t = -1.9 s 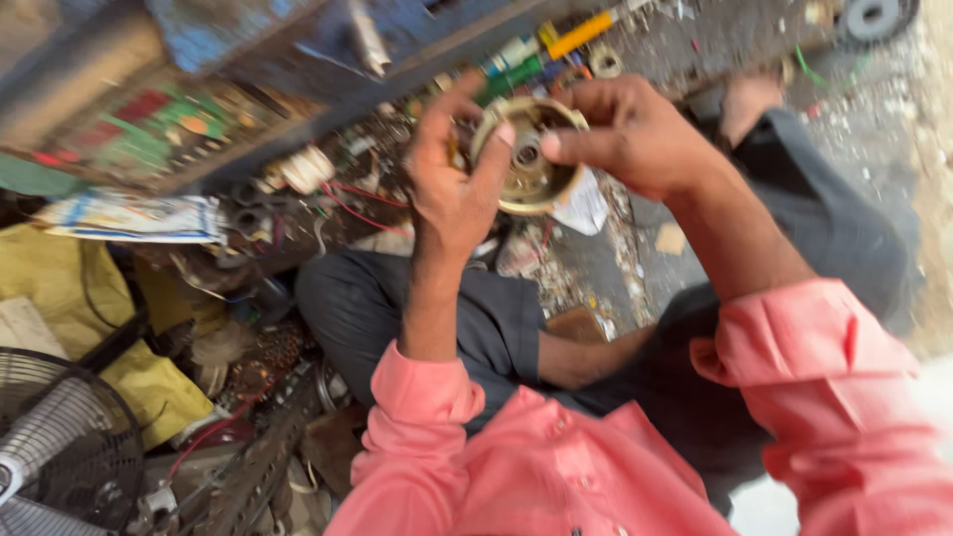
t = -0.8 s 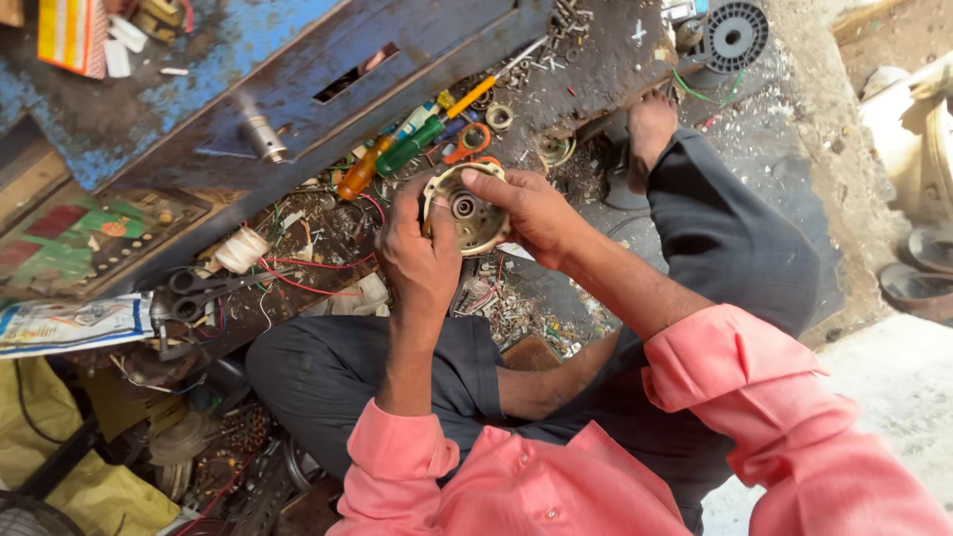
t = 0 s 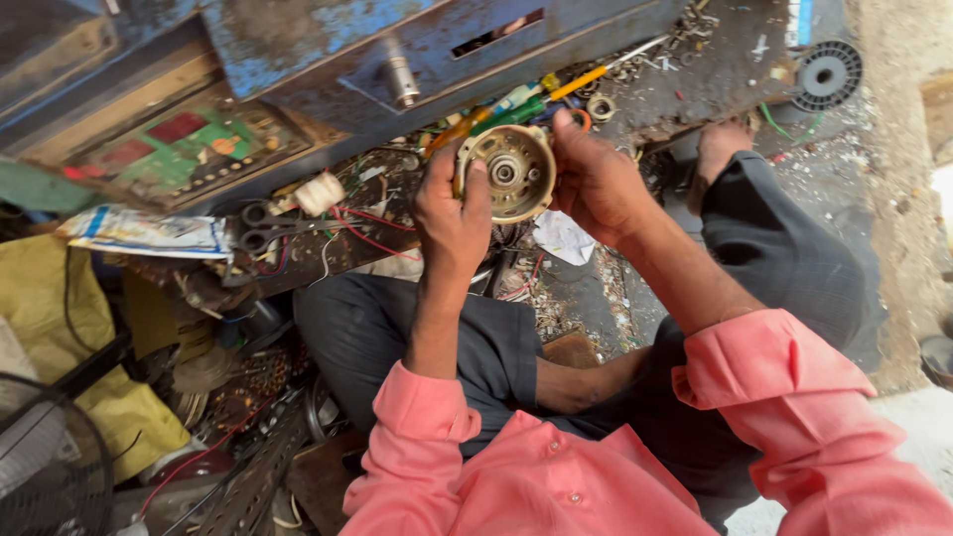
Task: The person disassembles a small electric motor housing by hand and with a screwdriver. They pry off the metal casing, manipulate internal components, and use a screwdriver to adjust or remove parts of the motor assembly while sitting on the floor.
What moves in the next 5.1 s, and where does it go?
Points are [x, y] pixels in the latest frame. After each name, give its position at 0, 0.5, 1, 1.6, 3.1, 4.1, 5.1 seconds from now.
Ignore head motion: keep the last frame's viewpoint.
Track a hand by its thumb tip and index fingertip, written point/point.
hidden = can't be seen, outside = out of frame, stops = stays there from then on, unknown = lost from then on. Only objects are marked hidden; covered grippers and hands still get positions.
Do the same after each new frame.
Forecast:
round metal motor end cover: [505, 173] [505, 170] [508, 162] [521, 154] [795, 99] [790, 95] [820, 83]
small yellow-handled screwdriver: [457, 182] [454, 178] [473, 178] [547, 176] [675, 103] [600, 111] [615, 115]
left hand: [475, 162]/[467, 138] [476, 157]/[469, 130] [489, 156]/[449, 119] [548, 175]/[545, 160] [651, 80]/[650, 84] [602, 105]/[612, 87] [595, 99]/[598, 98]
right hand: [568, 121]/[528, 146] [567, 113]/[528, 132] [555, 127]/[533, 144] [556, 145]/[548, 144] [860, 65]/[846, 73] [853, 66]/[841, 72] [891, 52]/[877, 57]

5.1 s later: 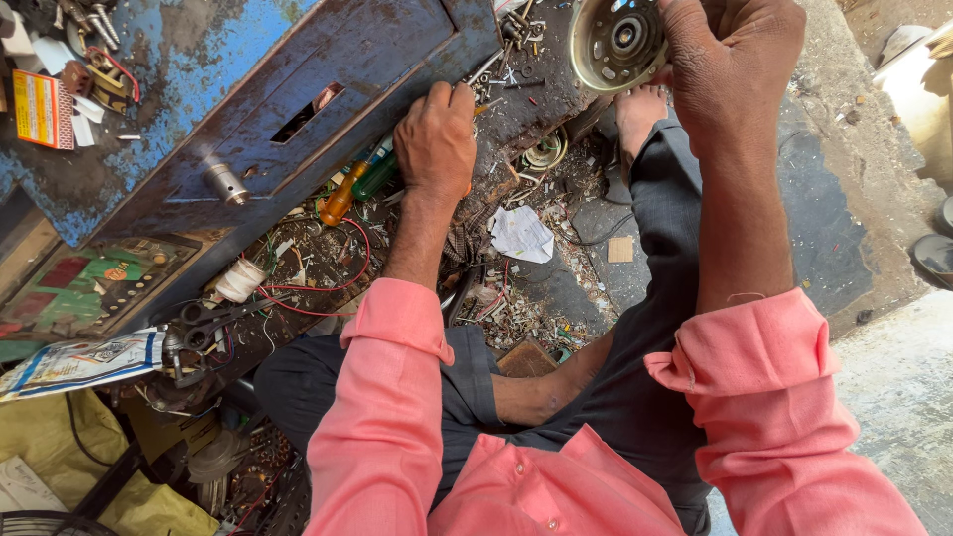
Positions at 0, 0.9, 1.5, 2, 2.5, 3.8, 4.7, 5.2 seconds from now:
round metal motor end cover: [621, 37] [616, 35] [617, 38] [498, 113] [374, 233] [365, 253] [378, 341] [373, 492]
small yellow-handled screwdriver: [482, 109] [544, 47] [544, 55] [340, 195] [305, 264] [335, 256] [319, 361] outside
left hand: [458, 100]/[459, 99] [507, 40]/[500, 44] [510, 44]/[509, 38] [386, 165]/[383, 147] [351, 237]/[337, 226] [348, 230]/[344, 218] [329, 342]/[318, 325] outside/[275, 528]
right hand: outside outside/[665, 14] outside/[668, 2] [541, 58]/[525, 56] [382, 193]/[366, 189] [347, 216]/[332, 209] [392, 273]/[365, 282] [394, 410]/[385, 393]

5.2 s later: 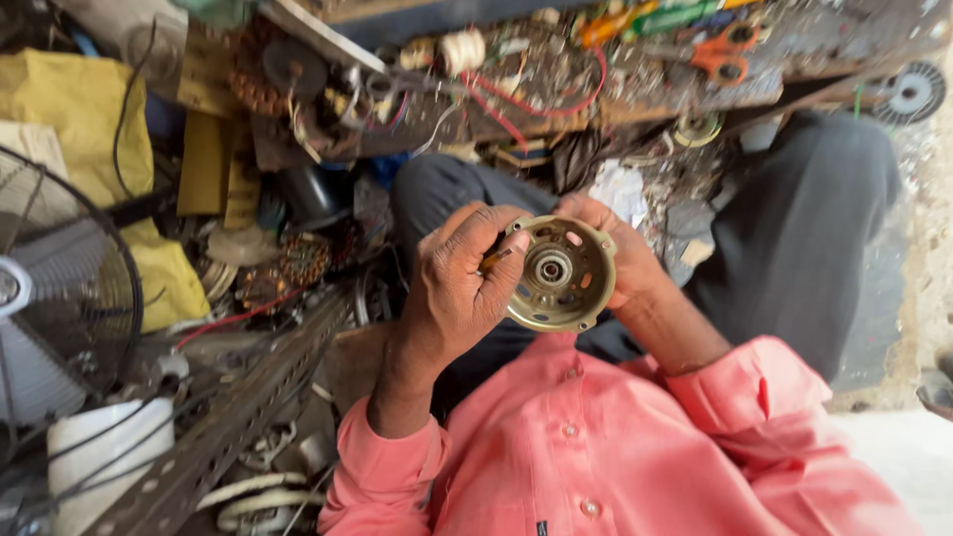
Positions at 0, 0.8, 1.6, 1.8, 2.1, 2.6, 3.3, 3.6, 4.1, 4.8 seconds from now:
round metal motor end cover: [555, 272] [515, 324] [577, 320] [587, 316] [557, 289] [469, 179] [509, 193] [509, 196] [515, 189] [521, 191]
small yellow-handled screwdriver: [493, 259] [469, 340] [575, 384] [565, 351] [528, 305] [485, 249] [517, 240] [516, 245] [523, 241] [527, 237]
left hand: [520, 237]/[519, 221] [487, 311]/[478, 287] [602, 368]/[589, 317] [601, 369]/[580, 285] [564, 336]/[544, 251] [414, 170]/[484, 159] [470, 176]/[524, 169] [474, 173]/[517, 172] [484, 169]/[516, 162] [490, 173]/[531, 174]
right hand: [571, 229]/[560, 216] [558, 259]/[517, 269] [580, 249]/[544, 274] [586, 249]/[560, 271] [578, 248]/[561, 236] [662, 207]/[654, 187] [849, 7]/outside outside outside outside

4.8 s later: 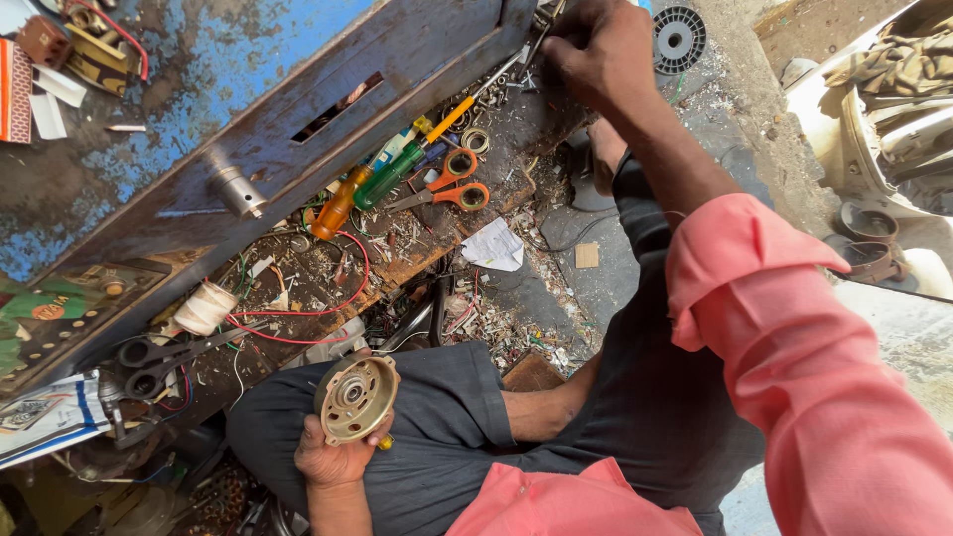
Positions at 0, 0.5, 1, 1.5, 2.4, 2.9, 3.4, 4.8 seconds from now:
round metal motor end cover: [356, 396] [356, 394] [354, 400] [359, 399] [373, 400] [369, 402] [362, 383] [330, 416]
small yellow-handled screwdriver: [384, 441] [381, 442] [378, 445] [377, 452] [379, 457] [369, 457] [372, 440] [369, 460]
left hand: [305, 423]/[364, 354] [304, 422]/[364, 351] [299, 427]/[362, 354] [308, 424]/[367, 360] [330, 416]/[371, 376] [324, 419]/[368, 375] [313, 399]/[361, 359] [272, 428]/[342, 371]
right hand: [553, 40]/[558, 31] [549, 37]/[555, 21] [573, 27]/[579, 16] [561, 53]/[568, 38] outside unknown

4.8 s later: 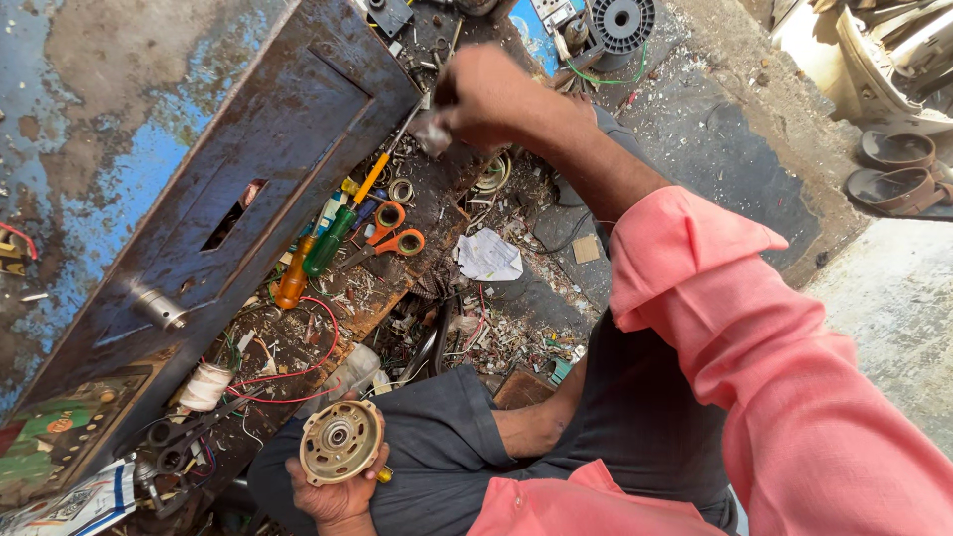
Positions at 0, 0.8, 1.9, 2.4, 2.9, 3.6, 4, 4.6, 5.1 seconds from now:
left hand: [286, 462]/[350, 396] [288, 464]/[344, 398] [294, 466]/[341, 398] [297, 462]/[344, 397] [297, 468]/[357, 393] [297, 466]/[359, 389] [296, 464]/[353, 393] [287, 452]/[339, 389] [297, 441]/[351, 387]
right hand: [435, 110]/[454, 94] [434, 77]/[420, 52] [435, 82]/[424, 55] [432, 66]/[421, 48] [450, 92]/[444, 92] [476, 64]/[461, 47] [438, 26]/[426, 7] [412, 31]/[407, 24] outside

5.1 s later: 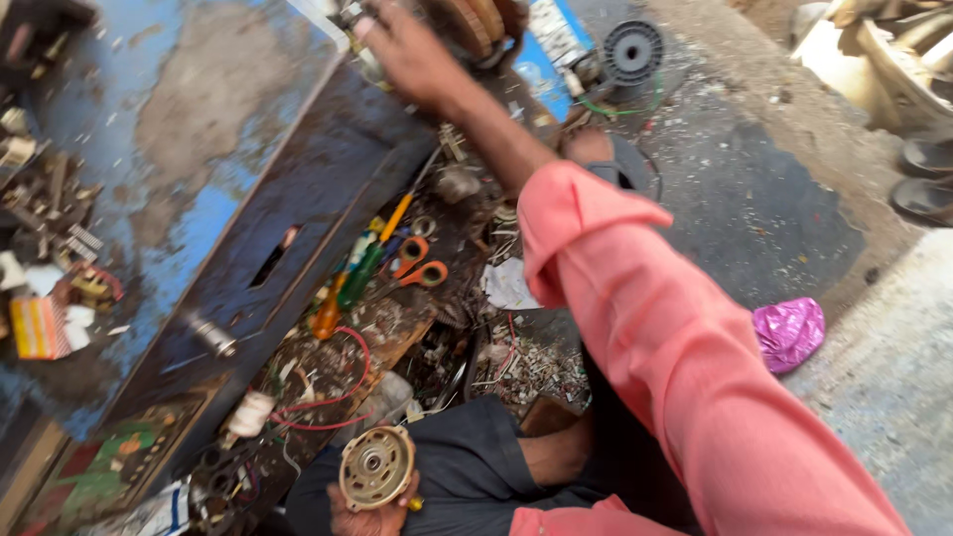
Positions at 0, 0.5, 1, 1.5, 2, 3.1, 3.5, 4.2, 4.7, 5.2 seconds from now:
round metal motor end cover: [375, 466] [385, 467] [402, 457] [396, 459] [392, 448] [400, 445] [392, 434] [383, 414] [436, 431] [449, 382]
small yellow-handled screwdriver: [414, 503] [417, 502] [432, 498] [426, 501] [421, 488] [426, 488] [418, 479] [409, 457] [458, 475] [444, 423]
left hand: [328, 480]/[379, 426] [337, 490]/[389, 425] [356, 486]/[403, 420] [348, 484]/[395, 415] [346, 475]/[392, 411] [354, 464]/[397, 417] [353, 451]/[390, 414] [341, 433]/[379, 401] [377, 426]/[431, 413] [415, 390]/[425, 372]
right hand: [354, 23]/[352, 5] [355, 45]/[353, 43] [439, 65]/[434, 41] [511, 131]/[517, 118] [453, 73]/[457, 61] [493, 22]/[485, 21] [492, 132]/[482, 119] [466, 152]/[453, 112] [422, 435]/[411, 412] [446, 383]/[436, 369]

